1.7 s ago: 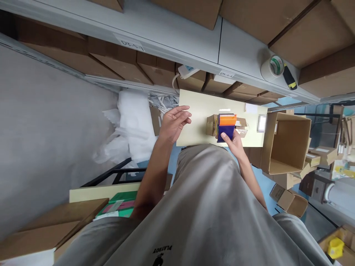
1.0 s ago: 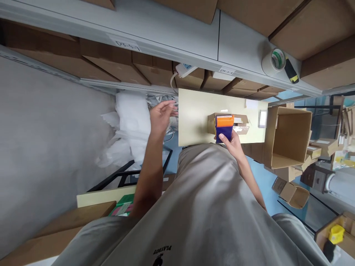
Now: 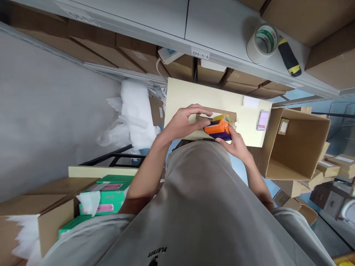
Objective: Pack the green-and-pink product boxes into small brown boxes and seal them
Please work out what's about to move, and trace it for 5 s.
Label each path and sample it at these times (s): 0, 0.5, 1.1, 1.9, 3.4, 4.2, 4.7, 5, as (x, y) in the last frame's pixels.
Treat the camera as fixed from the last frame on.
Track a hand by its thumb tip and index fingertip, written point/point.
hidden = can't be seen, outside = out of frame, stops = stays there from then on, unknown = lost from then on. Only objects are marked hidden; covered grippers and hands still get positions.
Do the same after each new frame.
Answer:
orange and blue tape dispenser: (219, 128) (228, 128) (230, 124) (223, 123) (245, 124) (243, 124) stops
small brown cardboard box: (215, 117) (215, 117) (215, 117) (214, 121) (216, 123) (223, 121) (220, 126) (217, 138)
left hand: (212, 122)/(212, 116) (221, 125)/(215, 124) (186, 117)/(185, 118) (198, 118)/(194, 119) (195, 121)/(192, 120) (207, 119)/(196, 117) (201, 122)/(196, 117) (198, 134)/(195, 127)
right hand: (214, 138)/(219, 131) (225, 140)/(228, 134) (232, 132)/(235, 130) (222, 130)/(230, 130) (238, 125)/(242, 123) (227, 121)/(229, 117) unknown

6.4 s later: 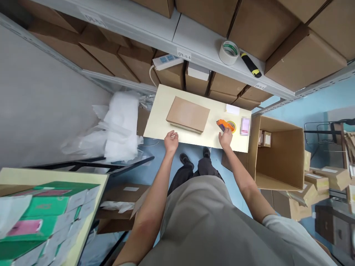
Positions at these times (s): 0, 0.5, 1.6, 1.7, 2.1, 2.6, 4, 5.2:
orange and blue tape dispenser: (226, 126) (225, 125) (220, 140) (222, 140) (229, 136) (230, 137) (220, 140) (225, 133)
left hand: (177, 134)/(176, 130) (208, 142)/(207, 139) (215, 144)/(210, 137) (217, 144)/(213, 138) (219, 146)/(221, 140) (220, 150)/(223, 147) (204, 145)/(204, 147) (196, 142)/(196, 144)
right hand: (220, 133)/(223, 129) (223, 130)/(225, 126) (220, 149)/(216, 142) (223, 148)/(218, 142) (229, 142)/(224, 140) (233, 140)/(228, 141) (223, 148)/(223, 143) (225, 140)/(227, 135)

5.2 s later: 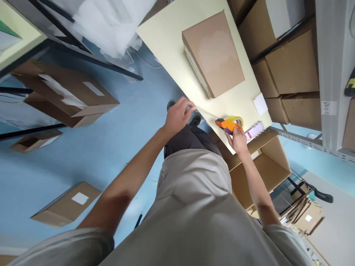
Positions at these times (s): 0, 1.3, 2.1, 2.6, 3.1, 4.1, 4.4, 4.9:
orange and blue tape dispenser: (230, 125) (222, 117) (233, 126) (242, 102) (194, 85) (232, 100) (234, 94) (209, 88)
small brown cardboard box: (213, 55) (216, 52) (217, 65) (216, 61) (209, 58) (207, 53) (208, 54) (213, 41)
left hand: (195, 107)/(194, 108) (215, 76)/(211, 78) (208, 80)/(203, 78) (206, 78)/(200, 75) (200, 51)/(206, 34) (209, 67)/(212, 45) (207, 65)/(211, 44) (225, 66)/(219, 43)
right hand: (225, 131)/(230, 128) (216, 122)/(220, 122) (229, 132)/(231, 127) (241, 106)/(237, 110) (193, 96)/(192, 89) (229, 109)/(229, 104) (232, 101)/(232, 95) (202, 93)/(198, 86)

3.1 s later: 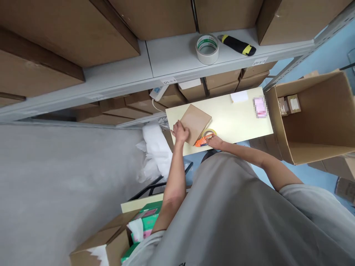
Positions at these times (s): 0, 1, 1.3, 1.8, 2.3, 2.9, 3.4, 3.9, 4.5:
orange and blue tape dispenser: (205, 138) (223, 115) (220, 112) (210, 129) (215, 122) (221, 114) (220, 117) (226, 115) (227, 116)
small brown cardboard box: (194, 123) (193, 124) (193, 123) (188, 118) (188, 119) (193, 117) (192, 117) (195, 119) (196, 118)
left hand: (190, 128)/(183, 121) (199, 126)/(189, 119) (198, 126)/(188, 120) (201, 115)/(189, 115) (202, 118)/(188, 117) (208, 126)/(196, 118) (209, 124)/(198, 117) (209, 129)/(200, 120) (206, 126)/(207, 126)
right hand: (211, 142)/(207, 140) (229, 119)/(226, 117) (224, 115)/(220, 113) (212, 136)/(207, 135) unknown

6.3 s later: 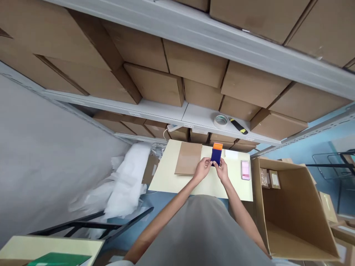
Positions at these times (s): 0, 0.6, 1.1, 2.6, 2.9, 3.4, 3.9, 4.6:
orange and blue tape dispenser: (216, 154) (196, 112) stops
small brown cardboard box: (189, 159) (189, 159) (189, 159) (216, 166) (223, 169) (213, 172) (212, 171) (204, 170)
left hand: (212, 162)/(212, 161) (191, 136)/(191, 132) (178, 163)/(177, 164) (204, 168)/(203, 163) (211, 167)/(211, 168) (202, 181)/(197, 171) (201, 181)/(199, 173) (195, 167)/(192, 162)
right hand: (213, 161)/(214, 158) (197, 120)/(197, 113) (204, 148)/(206, 141) (221, 168)/(224, 164) (240, 166)/(236, 168) (227, 172)/(226, 170) (224, 179)/(226, 174) (223, 166)/(223, 167)

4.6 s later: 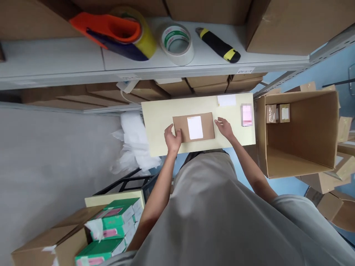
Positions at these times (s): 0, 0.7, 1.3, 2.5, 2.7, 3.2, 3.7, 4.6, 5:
white label sheet: (227, 100) (227, 100) (228, 97) (240, 99) (242, 100) (248, 106) (209, 124) (174, 137) (165, 138)
left hand: (179, 129)/(174, 123) (218, 104)/(217, 103) (222, 97)/(222, 99) (229, 110)/(232, 99) (230, 111)/(233, 99) (243, 101)/(240, 103) (203, 132)/(201, 129) (156, 151)/(158, 137) (151, 150)/(153, 137)
right hand: (214, 119)/(216, 118) (230, 101)/(232, 100) (229, 98)/(230, 97) (249, 96)/(246, 100) (252, 99)/(248, 103) (252, 106)/(246, 107) (211, 134)/(213, 124) (182, 146)/(181, 132) (174, 149)/(171, 132)

